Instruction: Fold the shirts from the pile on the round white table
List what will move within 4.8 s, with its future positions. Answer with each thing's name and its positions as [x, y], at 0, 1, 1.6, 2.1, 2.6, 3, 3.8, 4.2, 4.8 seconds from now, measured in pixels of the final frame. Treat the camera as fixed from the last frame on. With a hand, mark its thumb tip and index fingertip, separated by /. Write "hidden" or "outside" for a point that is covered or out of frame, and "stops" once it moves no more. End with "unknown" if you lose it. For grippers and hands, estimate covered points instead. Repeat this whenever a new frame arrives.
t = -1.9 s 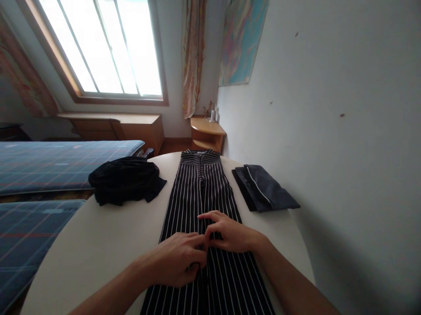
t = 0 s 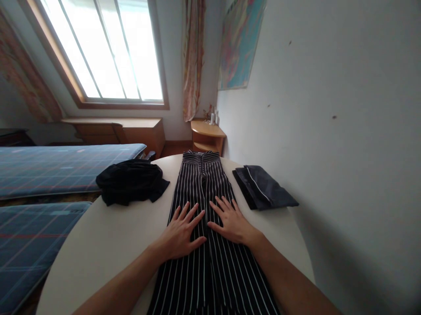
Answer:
black shirt with white stripes: [205, 223] [205, 223] [206, 222] [205, 213] [205, 231] [206, 236] [207, 241] [210, 250] [211, 245]
right hand: [208, 223]/[210, 202] outside/[211, 274] [238, 307]/[215, 273] [251, 247]/[232, 244] [263, 302]/[241, 305] [250, 233]/[236, 232] [225, 220]/[225, 219] [234, 246]/[236, 246] [229, 195]/[223, 193]

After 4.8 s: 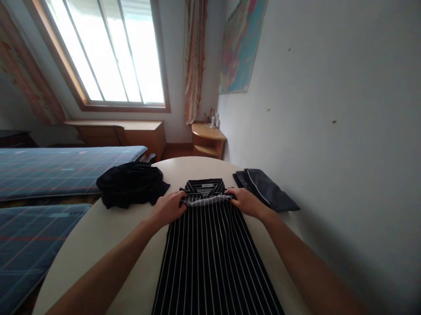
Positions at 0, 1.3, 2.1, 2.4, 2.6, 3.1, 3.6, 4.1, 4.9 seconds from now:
black shirt with white stripes: [210, 249] [210, 243] stops
left hand: [182, 204]/[186, 199] [182, 192]/[189, 190] [192, 192]/[200, 189] [195, 194]/[204, 193] [195, 191]/[207, 190] [190, 195]/[204, 197] [192, 188]/[203, 190] [190, 181]/[194, 182] [196, 196]/[190, 185]
right hand: [229, 199]/[223, 196] [229, 189]/[222, 188] [222, 192]/[212, 191] [219, 192]/[213, 191] [220, 192]/[215, 190] [225, 196]/[218, 194] [229, 190]/[221, 187] [222, 183]/[221, 180] [207, 194]/[209, 185]

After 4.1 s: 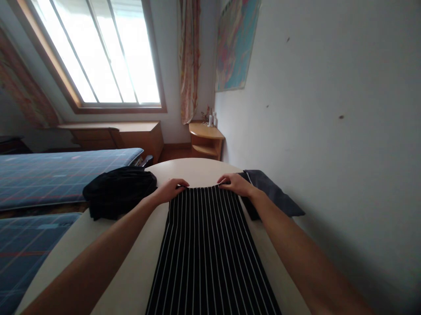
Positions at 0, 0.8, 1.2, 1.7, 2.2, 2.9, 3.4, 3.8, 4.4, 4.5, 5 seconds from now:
black shirt with white stripes: [208, 249] [207, 251] [200, 243] [191, 242] [191, 242] [192, 242] [194, 245] [197, 246] [205, 242] [206, 240] [205, 237]
left hand: [184, 188]/[189, 188] [192, 203]/[185, 191] [215, 237]/[208, 212] [190, 228]/[191, 208] [203, 237]/[195, 215] [193, 224]/[189, 205] [206, 252]/[204, 215] [213, 258]/[213, 223] [194, 220]/[192, 205] [190, 219]/[189, 207] [195, 249]/[201, 225]
right hand: [220, 188]/[218, 185] [203, 201]/[205, 190] [209, 195]/[213, 186] [218, 209]/[232, 204] [199, 218]/[200, 204] [219, 202]/[224, 193] [228, 202]/[233, 201] [232, 201]/[236, 203] [238, 194]/[240, 194] [239, 192]/[240, 192] [232, 183]/[233, 182]

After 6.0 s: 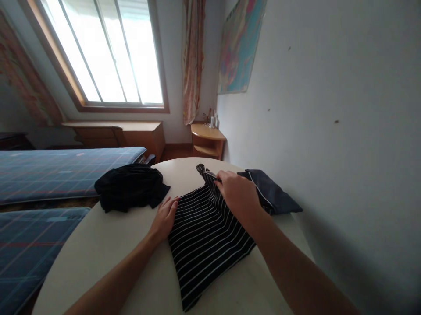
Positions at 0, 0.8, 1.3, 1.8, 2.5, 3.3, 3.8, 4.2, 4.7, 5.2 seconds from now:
black shirt with white stripes: [210, 229] [206, 234] [214, 216] [214, 217] [217, 222] [209, 220] [218, 226] [219, 226] [218, 226] [227, 221]
left hand: [176, 202]/[181, 201] [157, 193]/[166, 196] [176, 202]/[178, 210] [177, 208]/[175, 204] [186, 227]/[195, 212] [200, 248]/[215, 236] [186, 223]/[198, 221] [198, 216]/[191, 201] [196, 214]/[194, 207] [213, 212]/[210, 198]
right hand: [218, 181]/[219, 183] [181, 240]/[179, 241] [203, 217]/[205, 216] [206, 236]/[201, 235] [234, 229]/[228, 214] [228, 217]/[225, 214] [231, 215]/[236, 222] [229, 206]/[234, 208] [231, 209]/[235, 208] [241, 204]/[234, 196]

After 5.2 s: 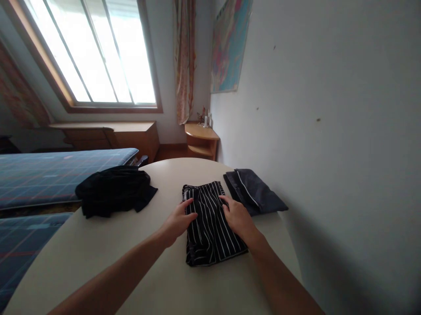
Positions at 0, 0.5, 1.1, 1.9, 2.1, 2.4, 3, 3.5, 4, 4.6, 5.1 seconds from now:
black shirt with white stripes: [211, 222] [239, 197] [254, 191] stops
plain black shirt: [114, 187] [114, 187] [114, 187] [114, 187] [114, 187] [114, 187] [114, 186] [114, 186] [117, 186] [146, 202] [166, 199]
left hand: [196, 213]/[195, 199] [222, 193]/[217, 175] [245, 192]/[238, 176] [180, 208]/[180, 198] [175, 209]/[176, 199] [174, 209]/[176, 199] [140, 193]/[138, 186] [134, 184]/[132, 178] [117, 175]/[115, 170] [177, 217]/[180, 195] [163, 202]/[166, 200]
right hand: [225, 204]/[220, 196] [249, 178]/[241, 170] [266, 181]/[263, 175] [235, 176]/[236, 174] [203, 191]/[205, 186] [193, 204]/[196, 192] [194, 203]/[197, 192] [194, 204]/[197, 193] [194, 203]/[196, 193] [195, 204]/[190, 196] [212, 184]/[218, 173]

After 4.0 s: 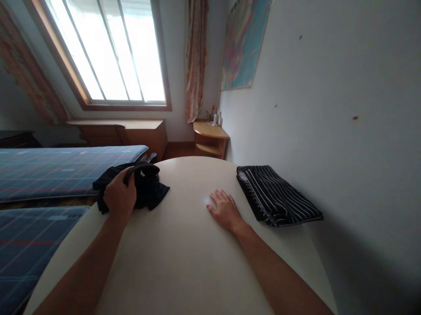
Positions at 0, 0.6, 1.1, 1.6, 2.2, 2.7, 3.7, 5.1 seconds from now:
plain black shirt: [132, 184] [163, 202] [181, 199] [179, 204] [193, 199] [197, 229] [193, 224] [191, 221]
left hand: [133, 173]/[131, 168] [195, 221]/[197, 196] [179, 202]/[181, 201] [181, 229]/[189, 204] [168, 191]/[177, 181] [194, 211]/[193, 192] [190, 211]/[189, 202] [179, 199]/[175, 187]
right hand: [208, 205]/[210, 194] [213, 208]/[208, 198] [232, 186]/[236, 174] [206, 223]/[202, 209] [223, 194]/[222, 185] [223, 192]/[222, 181] [222, 209]/[221, 185] [227, 204]/[229, 198]

